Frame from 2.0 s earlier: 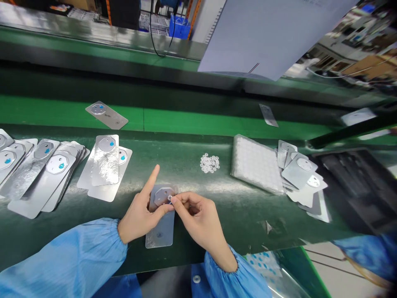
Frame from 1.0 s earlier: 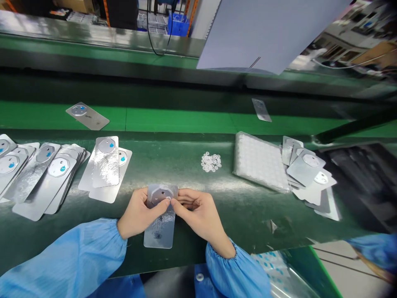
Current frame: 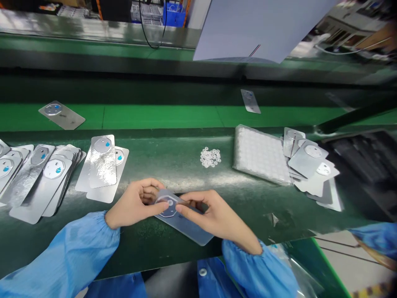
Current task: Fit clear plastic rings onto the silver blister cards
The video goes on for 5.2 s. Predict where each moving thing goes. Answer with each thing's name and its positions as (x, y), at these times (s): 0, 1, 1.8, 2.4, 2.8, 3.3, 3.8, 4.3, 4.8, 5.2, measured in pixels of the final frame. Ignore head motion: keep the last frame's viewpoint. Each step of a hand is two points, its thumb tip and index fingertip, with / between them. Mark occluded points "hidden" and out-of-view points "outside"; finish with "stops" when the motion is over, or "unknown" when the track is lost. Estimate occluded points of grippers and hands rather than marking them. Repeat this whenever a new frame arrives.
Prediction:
silver card with round camera plate: (183, 218) (174, 204) (169, 193) (98, 89) stops
silver card with round camera plate: (61, 115) (61, 115) (61, 115) (61, 115) (72, 123) (85, 133) (151, 210) (147, 222) (143, 221) (144, 223)
left hand: (174, 208)/(170, 194) (175, 209)/(181, 205) (156, 195)/(163, 181) (28, 183)/(35, 158) unknown
right hand: (173, 207)/(173, 212) (176, 206)/(176, 212) (164, 172)/(173, 183) (154, 137)/(156, 129) (153, 147)/(148, 140) (140, 157)/(143, 139) (156, 210)/(158, 222) (167, 204)/(154, 195) (164, 201)/(154, 198) (161, 200)/(155, 201)

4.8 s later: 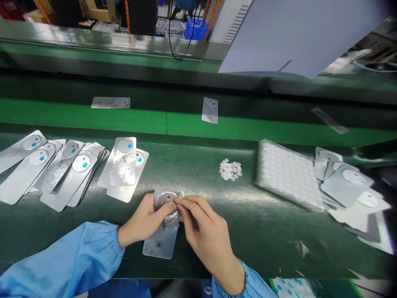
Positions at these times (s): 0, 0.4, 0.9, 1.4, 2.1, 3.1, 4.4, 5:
silver card with round camera plate: (162, 224) (162, 227) (161, 227) (161, 224) (166, 213) (172, 223) (174, 222) (222, 91)
small clear plastic ring: hidden hidden hidden hidden (213, 249) (183, 211) hidden hidden
left hand: (178, 202)/(173, 211) (164, 193)/(169, 211) (165, 185)/(171, 195) (168, 184)/(173, 185) (163, 181)/(173, 184) (184, 212)/(187, 208) (183, 204)/(178, 191) (203, 82)/(199, 88)
right hand: (183, 207)/(174, 202) (180, 205)/(174, 205) (193, 209)/(185, 211) unknown

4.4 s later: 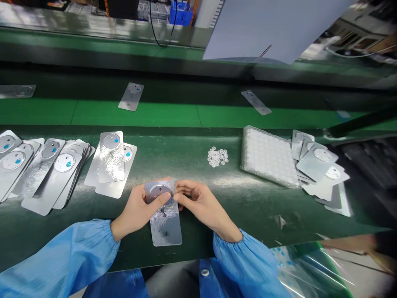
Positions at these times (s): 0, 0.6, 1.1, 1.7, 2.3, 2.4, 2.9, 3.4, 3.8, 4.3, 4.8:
silver card with round camera plate: (164, 213) (205, 69) (144, 91) stops
silver card with round camera plate: (131, 96) (131, 96) (130, 66) (168, 208) (168, 210) (167, 211) (168, 208) (174, 207) (173, 211) (172, 209) (167, 205)
small clear plastic ring: hidden hidden hidden hidden hidden hidden hidden hidden hidden (210, 159) (215, 175)
left hand: (172, 194)/(168, 182) (184, 66)/(182, 74) (154, 84)/(151, 89) (178, 186)/(171, 184) (173, 186)/(171, 196) (174, 187)/(170, 199) (170, 181)/(174, 185) (180, 187)/(172, 182) (174, 184)/(177, 186) (171, 183)/(174, 184) (170, 188)/(157, 164)
right hand: (170, 194)/(172, 195) (190, 183)/(172, 190) (188, 183)/(169, 188) (183, 197)/(178, 201) (182, 194)/(176, 189) (182, 193)/(176, 191) (266, 208)/(261, 206) (306, 224)/(294, 215) (224, 179)/(214, 175) (213, 161)/(208, 165) (217, 173)/(215, 170)

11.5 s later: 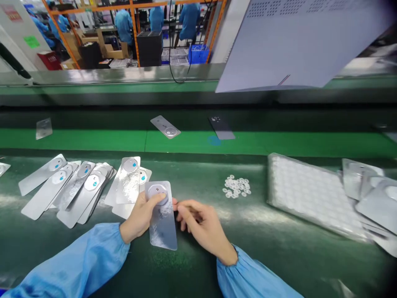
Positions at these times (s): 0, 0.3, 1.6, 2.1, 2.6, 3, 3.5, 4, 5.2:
silver card with round camera plate: (161, 215) hidden hidden (172, 230) (180, 227) (174, 230) (175, 220) (172, 222) (168, 233)
small clear plastic ring: hidden hidden hidden hidden hidden (249, 197) outside outside (187, 224)

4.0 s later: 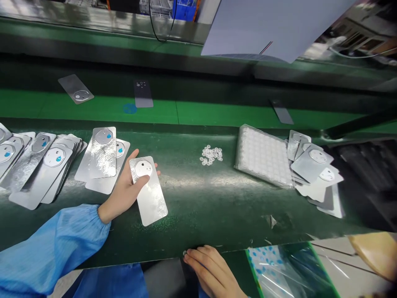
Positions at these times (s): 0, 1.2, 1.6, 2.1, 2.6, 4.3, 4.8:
silver card with round camera plate: (149, 190) (156, 202) (155, 201) (156, 204) (155, 206) hidden hidden
small clear plastic ring: (185, 253) (164, 191) (163, 186) (161, 184) (159, 185) hidden hidden
left hand: (152, 174)/(137, 150) (165, 194)/(169, 188) (160, 194)/(162, 165) (161, 195)/(144, 153) (158, 186)/(146, 155) unknown
right hand: (196, 268)/(183, 259) (163, 192)/(164, 200) (164, 187)/(163, 193) (161, 185)/(162, 193) (158, 188)/(169, 192) unknown

